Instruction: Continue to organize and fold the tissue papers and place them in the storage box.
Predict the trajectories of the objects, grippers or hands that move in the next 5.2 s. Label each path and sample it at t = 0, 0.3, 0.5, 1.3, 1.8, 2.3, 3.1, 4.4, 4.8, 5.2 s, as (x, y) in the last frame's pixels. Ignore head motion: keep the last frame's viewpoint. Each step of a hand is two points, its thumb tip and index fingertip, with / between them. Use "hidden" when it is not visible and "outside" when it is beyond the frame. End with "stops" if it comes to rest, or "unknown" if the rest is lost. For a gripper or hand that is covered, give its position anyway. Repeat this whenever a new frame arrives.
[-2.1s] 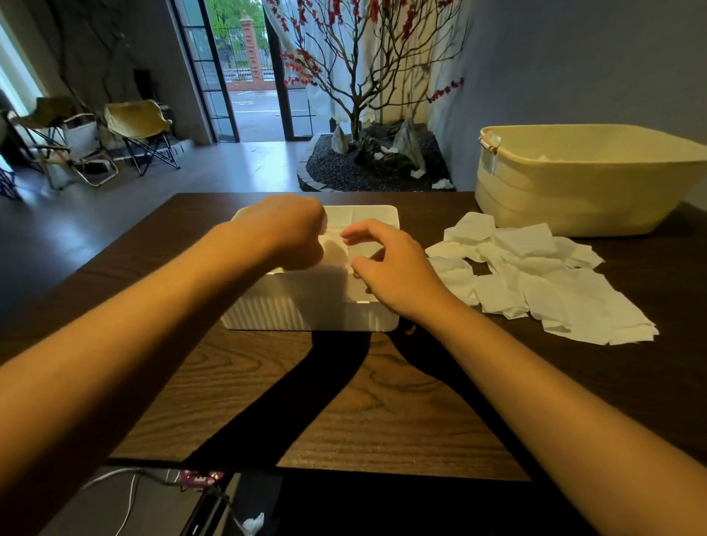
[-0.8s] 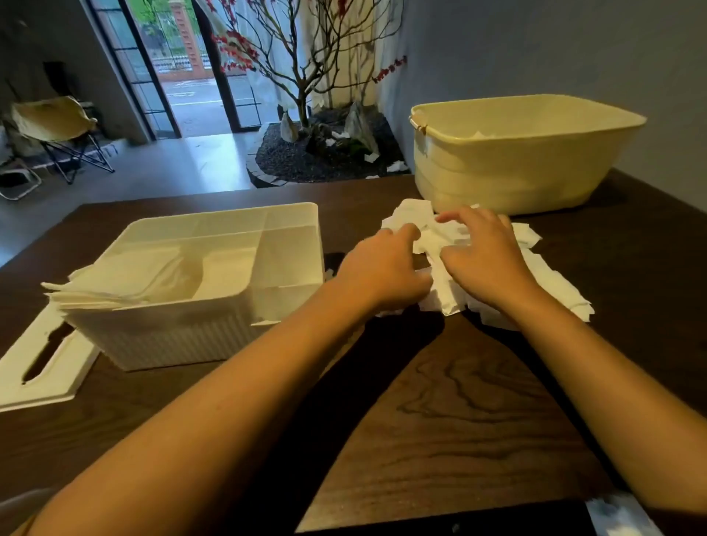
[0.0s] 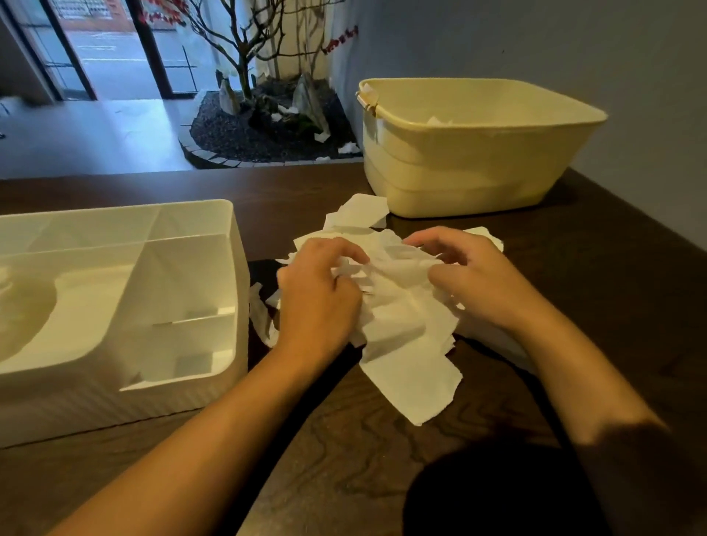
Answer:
white tissue sheet: (389, 276) (398, 266) (395, 267) (388, 247) (419, 228) (418, 227) (392, 252) (395, 260) (413, 242) (398, 241)
bunch of white tissues: (381, 304) (386, 297) (379, 298) (371, 301) (373, 280) (373, 278) (375, 286) stops
left hand: (341, 274)/(368, 262) (396, 270)/(381, 236) (381, 273)/(380, 232) (363, 246)/(356, 219) (394, 263)/(381, 228) (372, 259)/(358, 221) (358, 264)/(341, 224) (360, 245)/(361, 238) (372, 235)/(375, 227) (344, 217)/(350, 210)
right hand: (422, 266)/(399, 242) (406, 274)/(385, 249) (393, 265)/(378, 246) (394, 280)/(382, 235) (443, 204)/(401, 200) (433, 233)/(438, 213) (421, 266)/(409, 258) (419, 256)/(420, 243) (460, 203)/(458, 207) (451, 211)/(448, 206)

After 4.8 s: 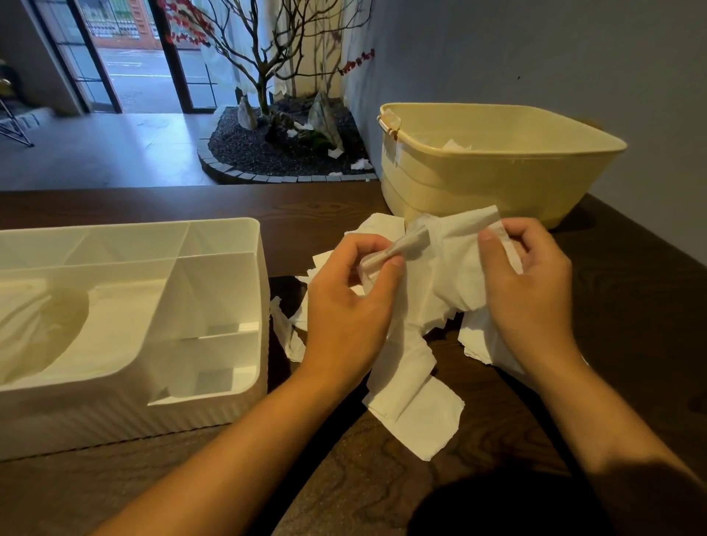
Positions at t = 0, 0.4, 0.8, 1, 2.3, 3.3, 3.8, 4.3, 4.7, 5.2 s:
white tissue sheet: (436, 265) (420, 264) (438, 296) (426, 293) (413, 299) (417, 295) (419, 290) (424, 292) (425, 299) (422, 301)
left hand: (396, 258)/(400, 250) (369, 238)/(374, 232) (429, 282)/(432, 273) (412, 268)/(415, 257) (373, 248)/(386, 278) (392, 263)/(404, 277) (401, 251)/(410, 278) (422, 259)/(417, 277) (391, 253)/(393, 255) (385, 268)/(397, 274)
right hand: (484, 228)/(482, 232) (474, 236)/(471, 231) (459, 253)/(452, 246) (447, 266)/(440, 264) (453, 275)/(440, 275) (464, 252)/(451, 255) (450, 248)/(450, 246) (454, 250)/(446, 255) (457, 259)/(452, 271) (456, 264)/(451, 276)

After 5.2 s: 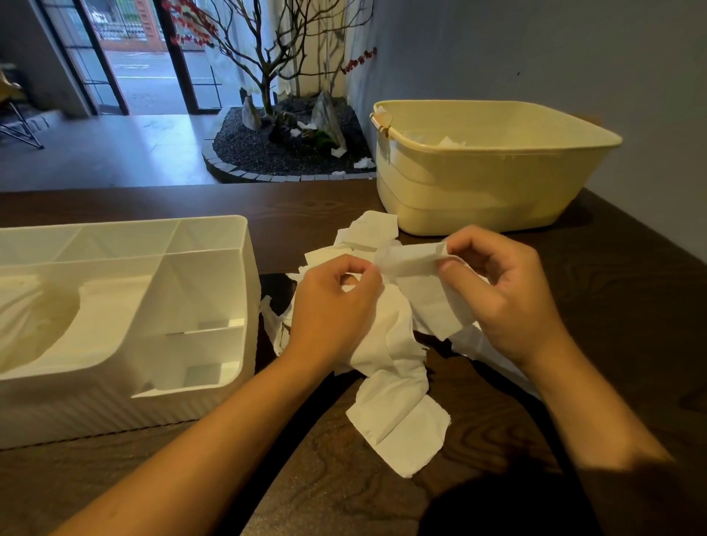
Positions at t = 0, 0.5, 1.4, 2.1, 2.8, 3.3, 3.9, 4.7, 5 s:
white tissue sheet: (407, 298) (406, 296) (406, 298) (423, 286) (418, 284) (417, 281) (417, 281) (413, 263) (398, 282)
left hand: (372, 266)/(383, 271) (375, 250)/(390, 264) (368, 244)/(383, 275) (389, 251)/(398, 231) (388, 244)/(404, 253) (391, 266)/(411, 234) (403, 246)/(416, 252) (399, 228)/(422, 228) (385, 234)/(414, 235)
right hand: (438, 261)/(433, 274) (440, 247)/(438, 245) (439, 249)/(436, 258) (455, 233)/(442, 224) (455, 232)/(445, 213) (434, 251)/(415, 240) (415, 256)/(427, 239) (436, 248)/(429, 260) (434, 243)/(426, 261)

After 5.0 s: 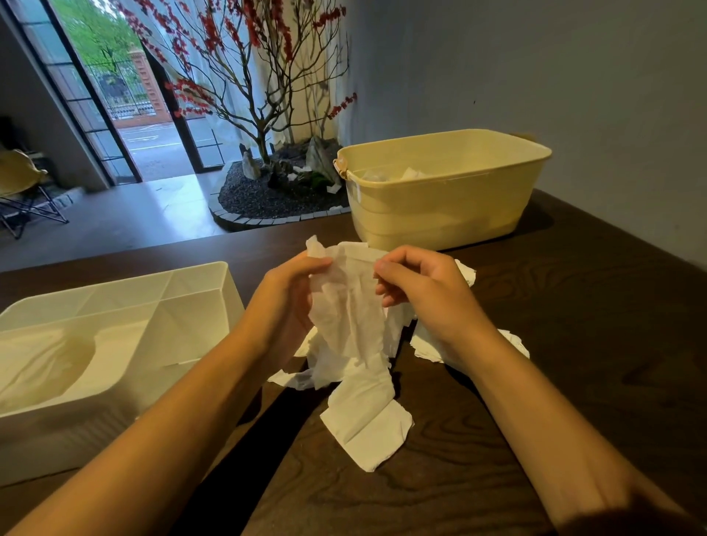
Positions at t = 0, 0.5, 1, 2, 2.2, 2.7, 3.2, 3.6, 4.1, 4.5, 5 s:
white tissue sheet: (351, 301) (361, 301) (373, 306) (391, 292) (400, 293) (403, 287) (398, 274) (408, 283) (425, 284) (409, 248) (382, 277)
left hand: (333, 262)/(359, 260) (334, 254)/(352, 255) (359, 280)/(377, 272) (343, 271)/(337, 248) (378, 266)/(370, 255) (381, 285)/(372, 276) (359, 298)/(350, 291) (379, 300)/(377, 292) (413, 293)/(424, 237) (401, 239)/(407, 232) (349, 248)/(363, 240)
right hand: (378, 264)/(374, 280) (394, 253)/(384, 254) (389, 258)/(382, 244) (405, 257)/(392, 241) (405, 258)/(398, 241) (408, 253)/(417, 239) (416, 249)/(418, 228) (407, 248)/(396, 223) (427, 258)/(413, 226) (432, 220)/(407, 207) (406, 248)/(394, 235)

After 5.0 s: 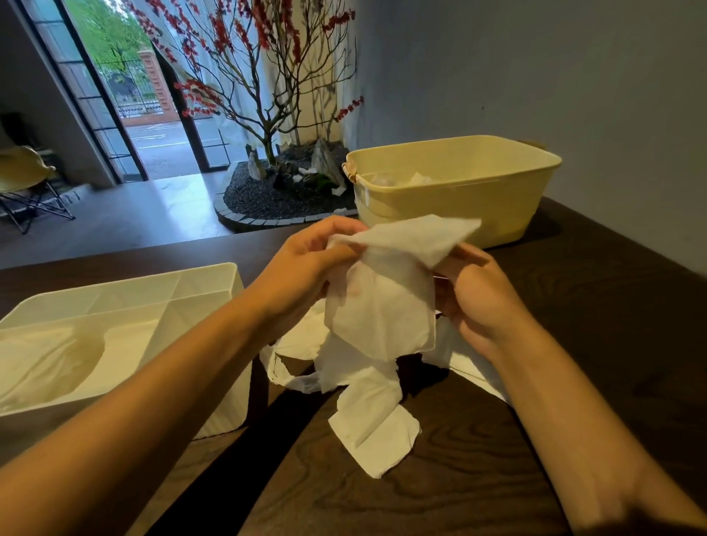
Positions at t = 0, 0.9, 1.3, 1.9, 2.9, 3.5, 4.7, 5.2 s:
white tissue sheet: (392, 282) (406, 289) (416, 295) (406, 304) (377, 284) (372, 280) (323, 328) (345, 327)
bunch of white tissues: (326, 337) (326, 337) (326, 337) (326, 337) (326, 337) (326, 337) (326, 337) (371, 334)
left hand: (360, 252)/(374, 244) (366, 277)/(370, 252) (363, 285)/(364, 270) (331, 319)/(338, 321) (343, 276)/(358, 266) (344, 294)/(337, 262) (320, 304)/(318, 303) (355, 311)/(345, 309)
right hand: (416, 253)/(405, 240) (424, 253)/(430, 251) (430, 257)/(436, 251) (422, 253)/(437, 259) (398, 283)/(388, 267) (392, 294)/(405, 261) (375, 314)/(387, 288) (387, 335)/(377, 296)

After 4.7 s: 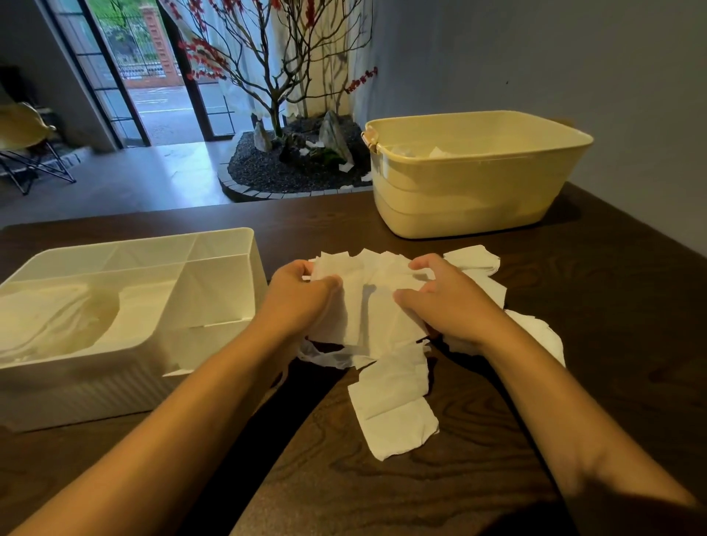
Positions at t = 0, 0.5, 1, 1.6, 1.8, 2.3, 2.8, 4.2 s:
white tissue sheet: (338, 298) (360, 299) (336, 292) (339, 294) (345, 291) (337, 275) (331, 261) (346, 264)
bunch of white tissues: (389, 304) (397, 304) (379, 287) (403, 282) (404, 288) (419, 252) (401, 256) (399, 263)
left hand: (337, 274)/(333, 274) (371, 283)/(360, 281) (345, 270)/(342, 254) (343, 262)/(344, 256) (341, 261)/(346, 254) (334, 251)/(341, 243) (320, 234)/(333, 226) (343, 233)/(351, 239)
right hand: (392, 287)/(404, 263) (403, 309)/(394, 269) (383, 264)/(384, 251) (385, 292)/(397, 268) (379, 294)/(394, 285) (416, 239)/(412, 223) (404, 238)/(399, 215) (394, 242)/(388, 200)

